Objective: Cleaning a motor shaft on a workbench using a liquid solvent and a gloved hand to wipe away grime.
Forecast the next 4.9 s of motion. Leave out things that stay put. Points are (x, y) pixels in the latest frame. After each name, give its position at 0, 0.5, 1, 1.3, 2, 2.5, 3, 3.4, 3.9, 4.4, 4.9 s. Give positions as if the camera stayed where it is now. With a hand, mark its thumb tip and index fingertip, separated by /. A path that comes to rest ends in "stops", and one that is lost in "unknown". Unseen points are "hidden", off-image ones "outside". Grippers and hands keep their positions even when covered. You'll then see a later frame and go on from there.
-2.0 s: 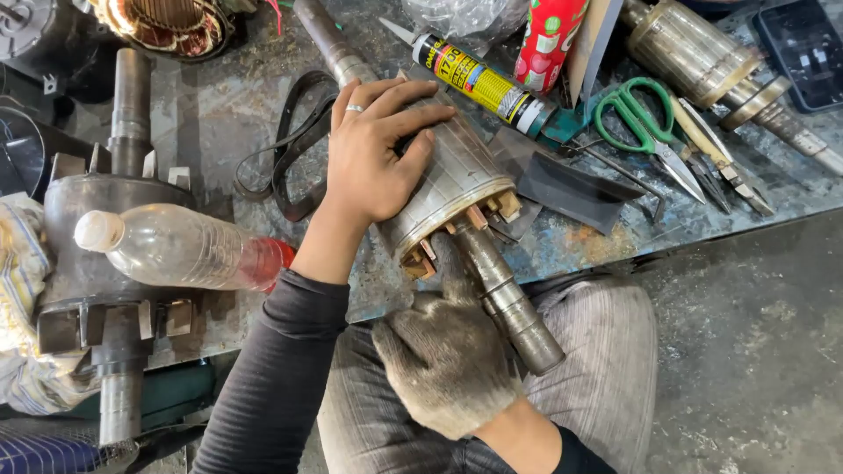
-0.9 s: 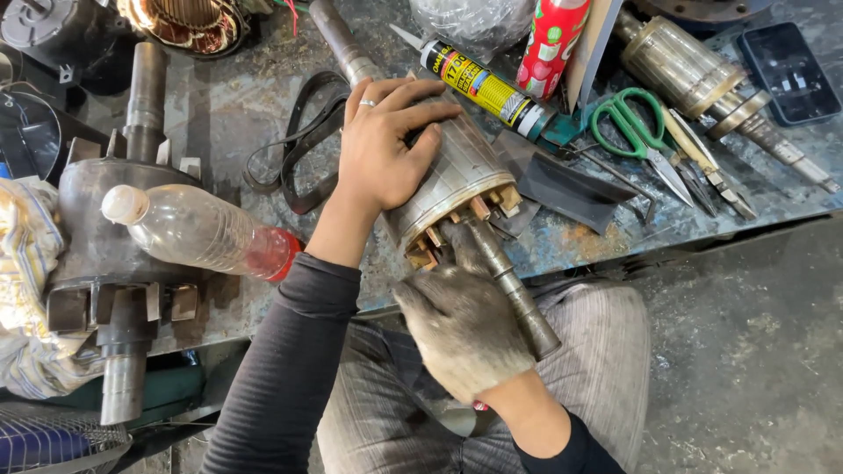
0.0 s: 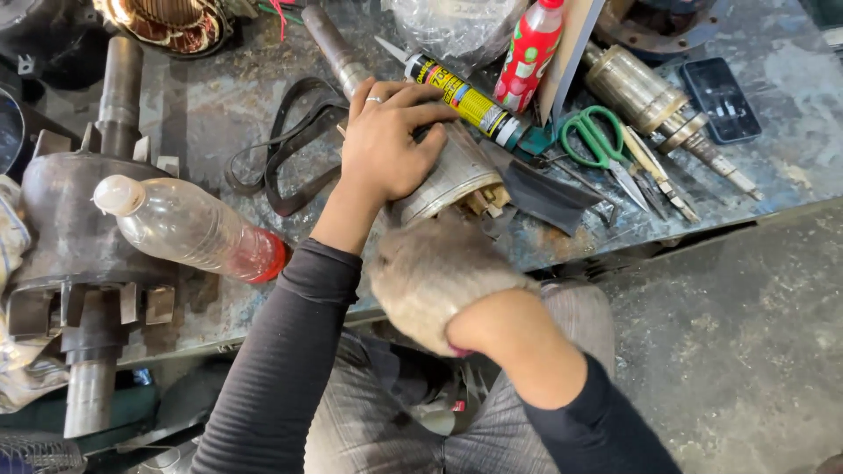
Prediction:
right hand: (418, 306)/(398, 284) (384, 271)/(398, 272) (404, 282)/(414, 317) (390, 276)/(415, 295) (399, 300)/(397, 308) (397, 297)/(383, 298) (459, 276)/(448, 282) (465, 211)/(442, 177) (398, 219)/(403, 211) (481, 158)/(472, 167) (504, 279)/(497, 278)

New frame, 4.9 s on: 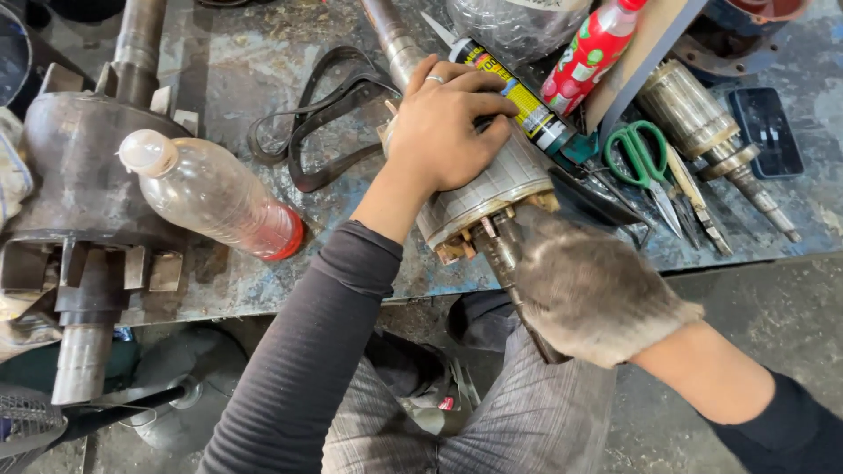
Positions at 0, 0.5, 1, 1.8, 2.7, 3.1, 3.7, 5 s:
silver motor rotor with steel shaft: (468, 158) (462, 153) (464, 159) (465, 153) (467, 151) (464, 153) (460, 158) (472, 176)
left hand: (503, 117)/(515, 115) (505, 125)/(513, 119) (499, 124)/(513, 115) (497, 130)/(514, 117) (500, 127)/(517, 116) (495, 122)/(513, 117) (486, 121)/(507, 117) (551, 381)/(555, 365)
right hand: (539, 287)/(528, 285) (573, 264)/(606, 267) (567, 265)/(616, 276) (561, 259)/(591, 266) (572, 256)/(596, 264) (555, 179)/(570, 226) (526, 231)/(528, 224) (578, 240)/(580, 228)

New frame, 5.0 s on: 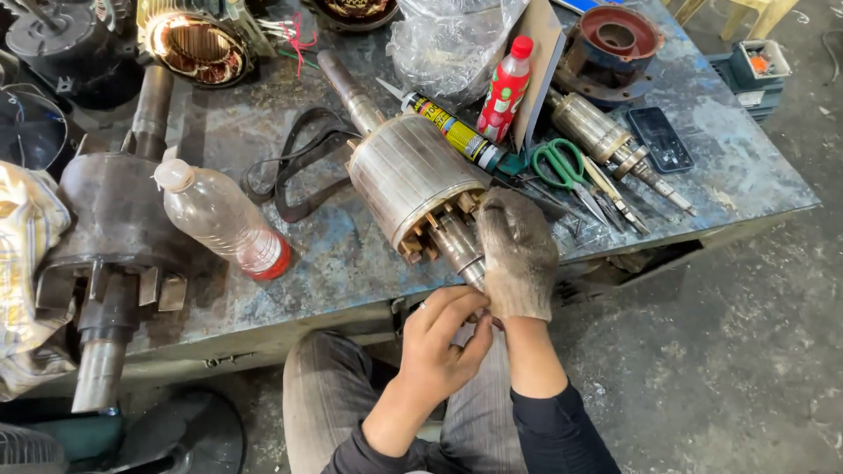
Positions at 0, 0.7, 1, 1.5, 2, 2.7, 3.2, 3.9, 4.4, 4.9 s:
left hand: (488, 313)/(488, 298) (481, 354)/(483, 357) (419, 209)/(428, 200) (423, 155)/(428, 133) (422, 151)/(427, 130) (415, 152)/(425, 130) (419, 152)/(428, 130) (411, 155)/(425, 130) (418, 152)/(431, 129) (418, 152)/(433, 128)
right hand: (492, 206)/(496, 201) (465, 233)/(499, 175) (459, 207)/(483, 214) (465, 202)/(474, 203) (470, 200)/(490, 183) (435, 198)/(500, 216) (378, 232)/(373, 253) (388, 245)/(391, 259) (390, 231)/(402, 250) (394, 230)/(415, 265)

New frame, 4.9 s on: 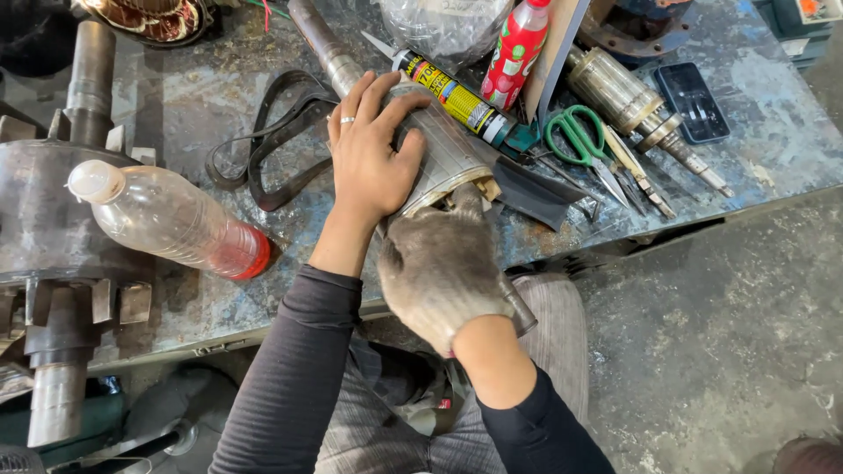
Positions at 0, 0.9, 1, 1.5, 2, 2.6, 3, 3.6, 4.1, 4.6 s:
left hand: (412, 135)/(430, 104) (415, 133)/(428, 103) (415, 139)/(429, 108) (400, 118)/(417, 91) (397, 122)/(411, 101) (392, 119)/(409, 116) (435, 148)/(443, 113) (522, 194)/(508, 158) (448, 265)/(448, 206) (502, 211)/(504, 163)
right hand: (385, 236)/(411, 275) (383, 246)/(401, 280) (404, 258)/(401, 282) (460, 122)/(426, 78) (419, 116)/(402, 86) (392, 102)/(374, 79) (569, 140)/(568, 89) (474, 243)/(492, 231) (469, 251)/(479, 229) (462, 249)/(486, 210)

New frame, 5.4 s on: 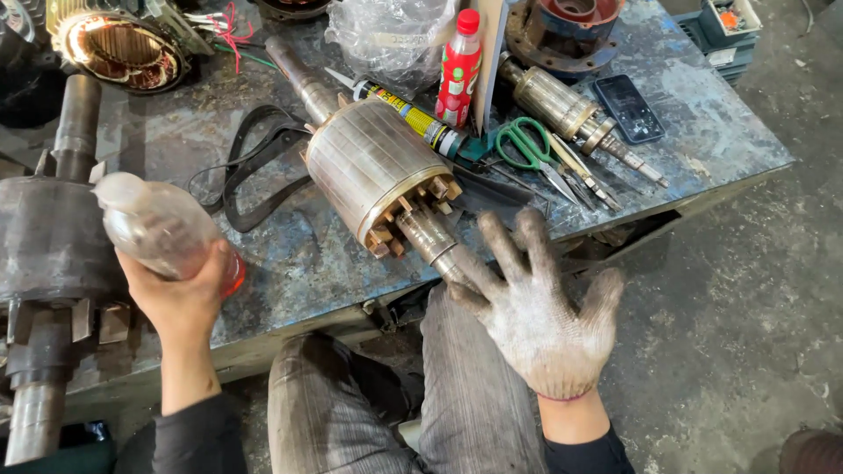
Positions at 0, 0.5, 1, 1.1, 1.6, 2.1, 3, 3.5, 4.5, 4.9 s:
clear plastic bottle of red solvent: (171, 234) (311, 308) (282, 298) (284, 297) (274, 304) (261, 291) (225, 255) (255, 258) (178, 210) (178, 210)
left hand: (224, 240)/(130, 214) (311, 317)/(299, 275) (262, 322)/(290, 269) (260, 324)/(292, 268) (257, 316)/(290, 277) (245, 290)/(292, 265) (240, 248)/(274, 239) (254, 277)/(265, 228) (358, 171)/(359, 134) (383, 161)/(406, 137)
right hand: (615, 275)/(526, 214) (491, 308)/(432, 284) (475, 299)/(407, 290) (475, 302)/(405, 289) (498, 301)/(454, 307) (479, 324)/(442, 379) (438, 283)/(410, 321) (426, 278)/(388, 295) (337, 315)/(363, 312) (364, 331)/(358, 292)

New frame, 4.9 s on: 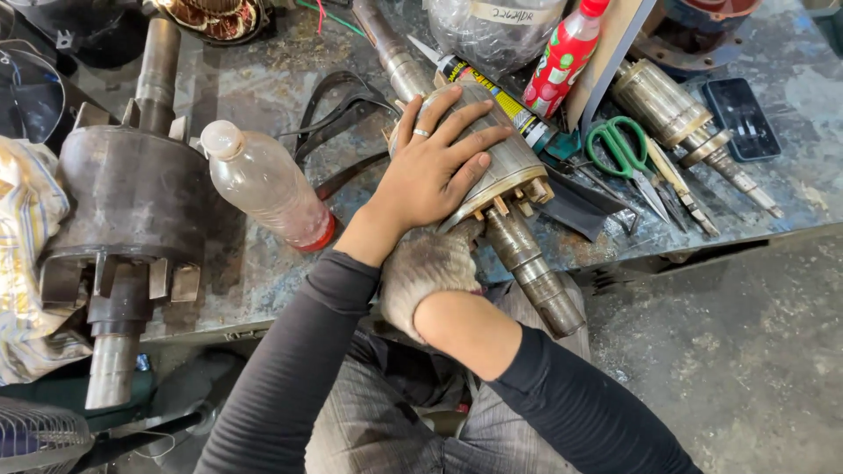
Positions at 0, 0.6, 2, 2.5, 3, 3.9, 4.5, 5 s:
left hand: (486, 158)/(510, 133) (486, 157)/(510, 131) (492, 156)/(507, 130) (488, 155)/(509, 130) (486, 157)/(506, 134) (491, 154)/(506, 125) (500, 147)/(512, 118) (492, 147)/(510, 124)
right hand: (418, 324)/(413, 282) (403, 296)/(406, 270) (407, 280)/(425, 302) (376, 292)/(410, 287) (405, 301)/(440, 335) (421, 262)/(463, 270) (479, 227)/(512, 238) (486, 229)/(516, 248)

